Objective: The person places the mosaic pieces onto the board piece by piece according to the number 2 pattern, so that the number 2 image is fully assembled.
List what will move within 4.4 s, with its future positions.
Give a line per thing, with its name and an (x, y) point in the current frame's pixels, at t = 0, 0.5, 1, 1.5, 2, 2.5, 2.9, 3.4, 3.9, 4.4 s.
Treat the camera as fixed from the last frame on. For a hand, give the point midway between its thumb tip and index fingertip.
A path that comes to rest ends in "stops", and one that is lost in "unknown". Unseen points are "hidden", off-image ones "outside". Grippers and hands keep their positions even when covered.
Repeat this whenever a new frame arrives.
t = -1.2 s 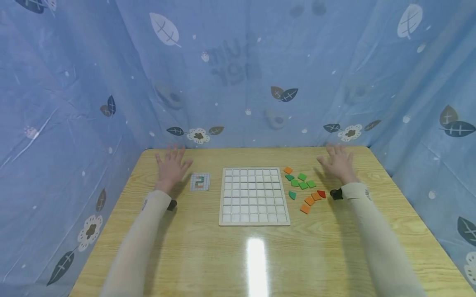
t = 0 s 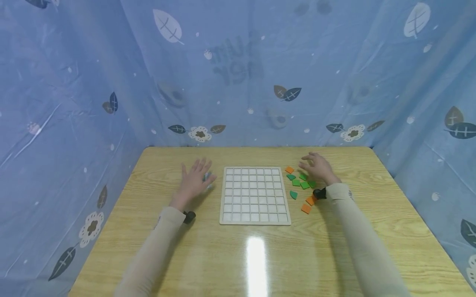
left hand: (214, 169) (222, 178) (228, 185) (231, 196) (229, 200) unknown
right hand: (303, 162) (296, 166) (293, 171) (294, 170) (295, 171) (294, 171) (294, 172) (295, 170) (293, 167) (284, 165)

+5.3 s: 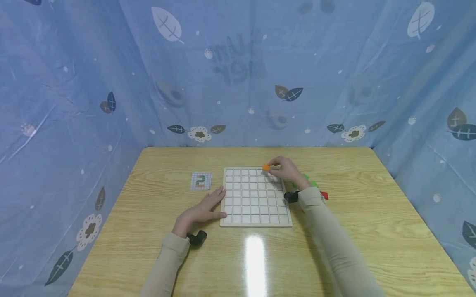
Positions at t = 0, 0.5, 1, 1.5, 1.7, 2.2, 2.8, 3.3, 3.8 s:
orange square tile: (266, 167) (258, 172) (252, 174) (248, 176) (247, 176) stops
right hand: (269, 168) (263, 172) (256, 175) (250, 176) (249, 178) (248, 179) (248, 180) (249, 178) (256, 174)

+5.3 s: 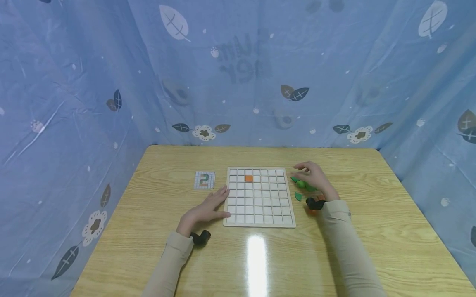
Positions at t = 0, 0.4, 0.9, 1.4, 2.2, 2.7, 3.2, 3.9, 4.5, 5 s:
light green square tile: (309, 178) (309, 178) (309, 178) (309, 178) (310, 177) (310, 177) (306, 175) (297, 172) (286, 170) (280, 170)
right hand: (296, 172) (304, 174) (310, 177) (312, 178) (315, 178) (315, 178) (312, 177) (301, 173) (291, 172) (285, 171)

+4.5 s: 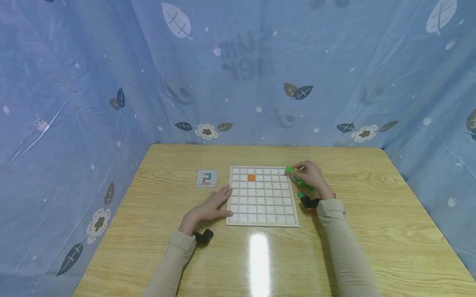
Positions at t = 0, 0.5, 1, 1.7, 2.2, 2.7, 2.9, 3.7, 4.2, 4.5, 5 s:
light green square tile: (289, 169) (283, 169) (277, 169) (267, 173) (262, 174) (260, 177) stops
right hand: (294, 171) (288, 170) (281, 171) (271, 174) (266, 176) (263, 178) (263, 178) (263, 178) (266, 177) (270, 175) (279, 173)

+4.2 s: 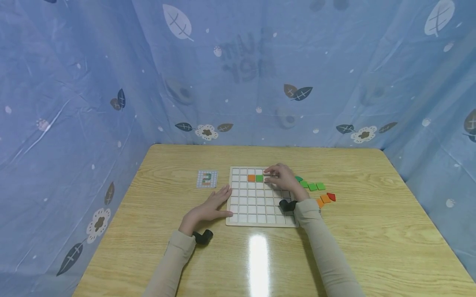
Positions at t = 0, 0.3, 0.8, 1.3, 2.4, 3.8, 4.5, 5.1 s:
right hand: (266, 177) (270, 176) (278, 174) (287, 174) (298, 178) (297, 176) stops

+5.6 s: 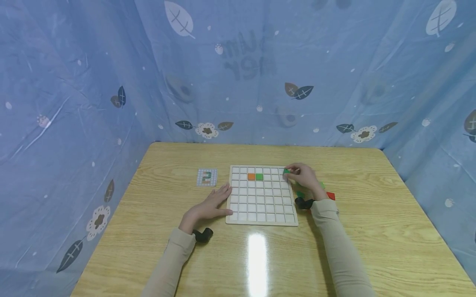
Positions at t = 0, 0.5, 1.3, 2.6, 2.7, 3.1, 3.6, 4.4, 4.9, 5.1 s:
dark green cut-corner tile: (286, 172) (280, 171) (271, 173) (267, 176) stops
right hand: (287, 172) (280, 172) (271, 176) (267, 178) (267, 178) (268, 178) (274, 175) (287, 176) (294, 177) (296, 178)

